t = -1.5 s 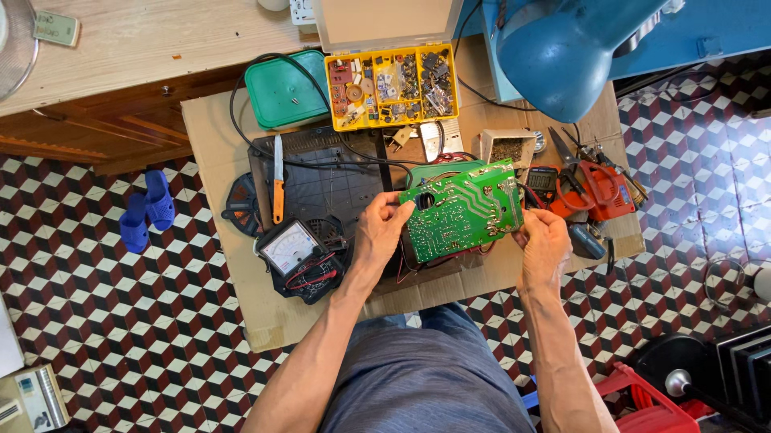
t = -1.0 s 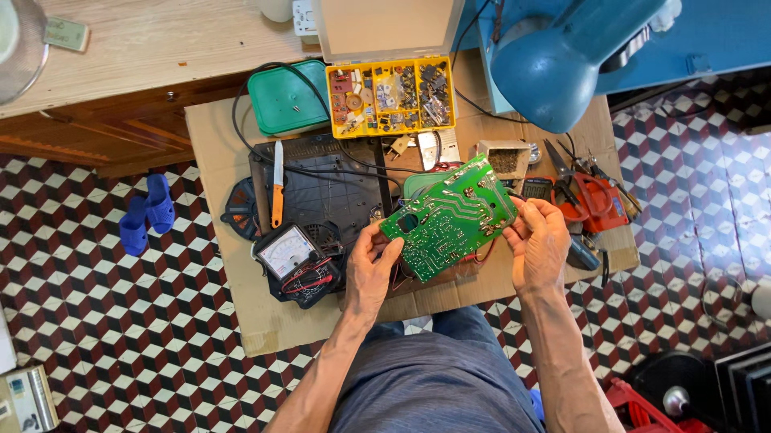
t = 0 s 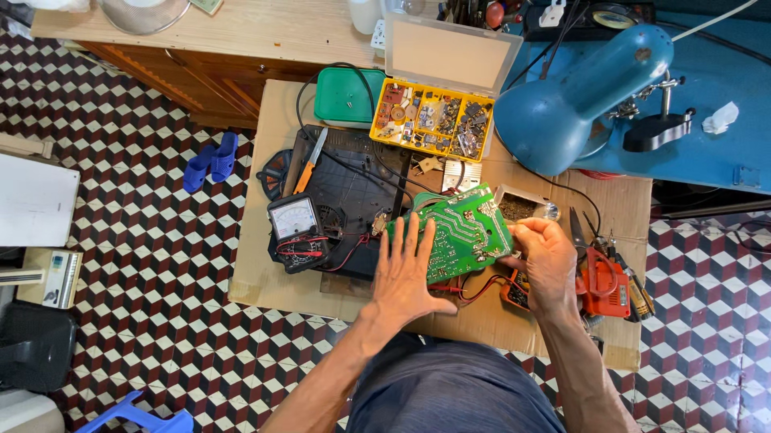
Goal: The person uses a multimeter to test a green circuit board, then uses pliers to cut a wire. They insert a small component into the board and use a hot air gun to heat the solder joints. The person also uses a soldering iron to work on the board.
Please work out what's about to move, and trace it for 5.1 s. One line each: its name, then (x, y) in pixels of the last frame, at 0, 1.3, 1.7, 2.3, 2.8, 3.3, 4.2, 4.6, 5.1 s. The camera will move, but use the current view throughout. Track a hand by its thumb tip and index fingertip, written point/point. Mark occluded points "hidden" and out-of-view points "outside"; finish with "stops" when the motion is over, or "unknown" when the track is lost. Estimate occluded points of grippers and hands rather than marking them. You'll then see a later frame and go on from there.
green and yellow circuit board: (453, 233) (370, 162) (381, 162) (380, 165) (377, 167) (383, 161) stops
left hand: (452, 304)/(423, 219) (360, 182)/(366, 177) (362, 179)/(363, 167) (361, 180)/(365, 177) (358, 187)/(358, 176) (350, 185)/(359, 174) (348, 187)/(358, 179) stops
right hand: (522, 225)/(516, 221) (439, 223)/(439, 220) (437, 223)/(438, 220) (386, 186)/(388, 184) (367, 176)/(368, 175) (356, 178)/(362, 173) (357, 185)/(361, 176) stops

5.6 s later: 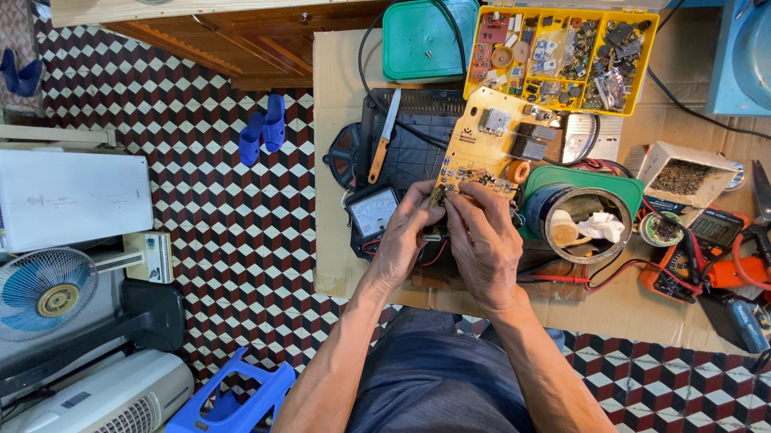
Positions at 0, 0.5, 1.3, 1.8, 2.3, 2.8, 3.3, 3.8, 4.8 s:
green and yellow circuit board: (489, 161) (490, 161) (487, 164) (487, 166) (489, 167) (599, 191) (606, 229) (631, 232) (586, 233)
left hand: (434, 209)/(447, 190) (435, 209)/(447, 190) (449, 208)/(459, 192) (451, 207)/(459, 193) (452, 208)/(461, 192) (559, 256)/(572, 229) (597, 311)/(638, 284) (602, 323)/(603, 292) (596, 308)/(591, 289)
right hand: (451, 206)/(453, 193) (451, 207)/(453, 193) (466, 198)/(473, 188) (467, 197)/(475, 187) (469, 200)/(478, 192) (745, 298)/(736, 289) outside (715, 277)/(700, 275) (651, 234)/(637, 231)

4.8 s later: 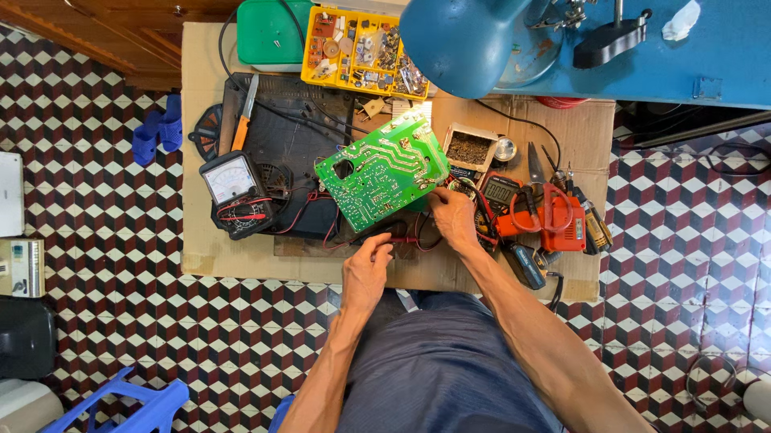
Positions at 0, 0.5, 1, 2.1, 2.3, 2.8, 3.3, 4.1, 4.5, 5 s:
yellow parts box with clear lid: (364, 52) (364, 52) (344, 37) (334, 39) stops
looped solder wire: hidden hidden hidden hidden hidden hidden outside (214, 241) (235, 270) (245, 274)
red soldering gun: (553, 220) (553, 220) (553, 220) (553, 220) (553, 220) (553, 220) (553, 220) (553, 220) (539, 211) (542, 208)
red-handled scissors: (538, 198) (538, 198) (538, 198) (538, 198) (538, 198) (538, 198) (538, 198) (538, 198) (538, 198) (517, 177)
left hand: (385, 246)/(387, 234) (303, 226)/(324, 248) outside outside outside outside outside (204, 234)/(221, 227) (224, 270)/(259, 269) (259, 282)/(279, 268)
right hand: (431, 194)/(427, 195) (479, 191)/(466, 213) (359, 141)/(362, 128) (312, 37)/(335, 32) (324, 57)/(344, 50) (329, 111)/(348, 89) (352, 146)/(359, 129) (524, 233)/(518, 230) (515, 197)/(507, 199) (525, 205)/(518, 202)

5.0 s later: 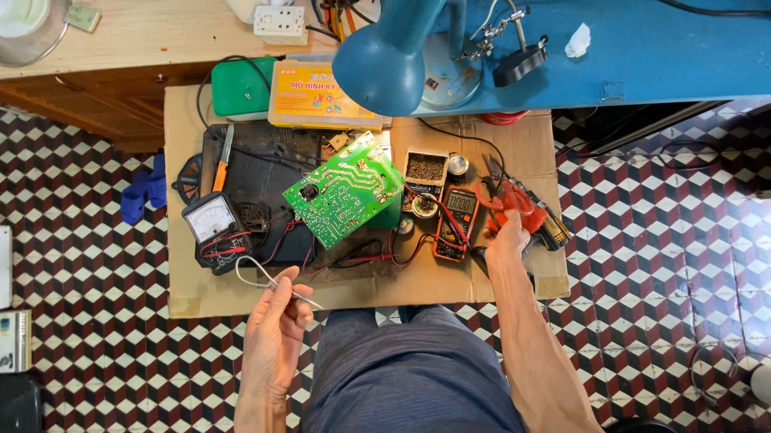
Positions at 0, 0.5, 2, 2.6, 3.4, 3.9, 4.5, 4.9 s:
looped solder wire: (267, 278) (247, 206) (236, 224) (263, 241) (309, 199) (300, 185) (297, 208) (303, 211)
red soldering gun: (517, 209) (576, 256) (378, 225) (379, 222) (391, 263) (378, 269) (369, 265) (375, 265)
left hand: (280, 283)/(295, 272) (274, 214)/(289, 203) (263, 225)/(274, 216) (289, 244)/(296, 235) (327, 206)/(326, 200) (321, 199)/(323, 192) (322, 213)/(322, 205) (327, 215)/(326, 206)
right hand: (506, 212)/(500, 211) (561, 277)/(573, 267) (401, 243)/(412, 229) (401, 234)/(415, 222) (393, 282)/(395, 288) (385, 280)/(386, 287) (371, 274)/(376, 276) (373, 277)/(378, 271)

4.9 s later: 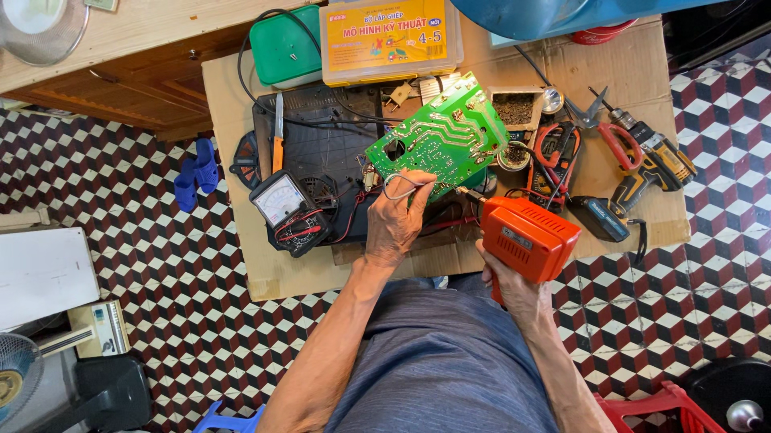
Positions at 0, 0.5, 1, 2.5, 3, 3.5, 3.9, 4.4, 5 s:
looped solder wire: (404, 186) (398, 212) (403, 230) (420, 222) (419, 222) (422, 221) (440, 213) (461, 200) (449, 200)
red soldering gun: (526, 239) (538, 218) (546, 173) (552, 158) (551, 159) (551, 159) (548, 159) (609, 150) (672, 100)
left hand: (431, 186)/(430, 176) (422, 203)/(419, 192) (423, 208)/(419, 198) (436, 199)/(431, 190) (436, 199)/(432, 190) (439, 200)/(434, 190) (448, 196)/(440, 189) (453, 190)/(443, 186) (449, 183)/(443, 169)
right hand: (483, 251)/(484, 243) (497, 238)/(499, 236) (512, 210)/(509, 202) (518, 197)/(512, 187) (518, 200)/(514, 189) (518, 201)/(513, 192) (515, 200)/(511, 192) (564, 183)/(556, 171) (619, 120)/(620, 116)

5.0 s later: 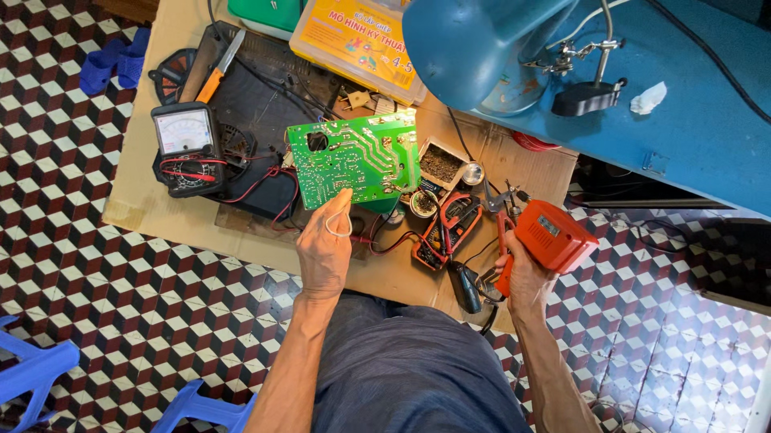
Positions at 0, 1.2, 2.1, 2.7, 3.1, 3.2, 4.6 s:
red soldering gun: (552, 238) (547, 200) (551, 204) (571, 225) (566, 222) (564, 219) (477, 237)
right hand: (511, 233)/(514, 231) (518, 202)/(529, 200) (519, 204)/(526, 208) (530, 224)/(523, 223) (524, 222)/(522, 223) (521, 219)/(522, 221) (445, 249)/(449, 246)

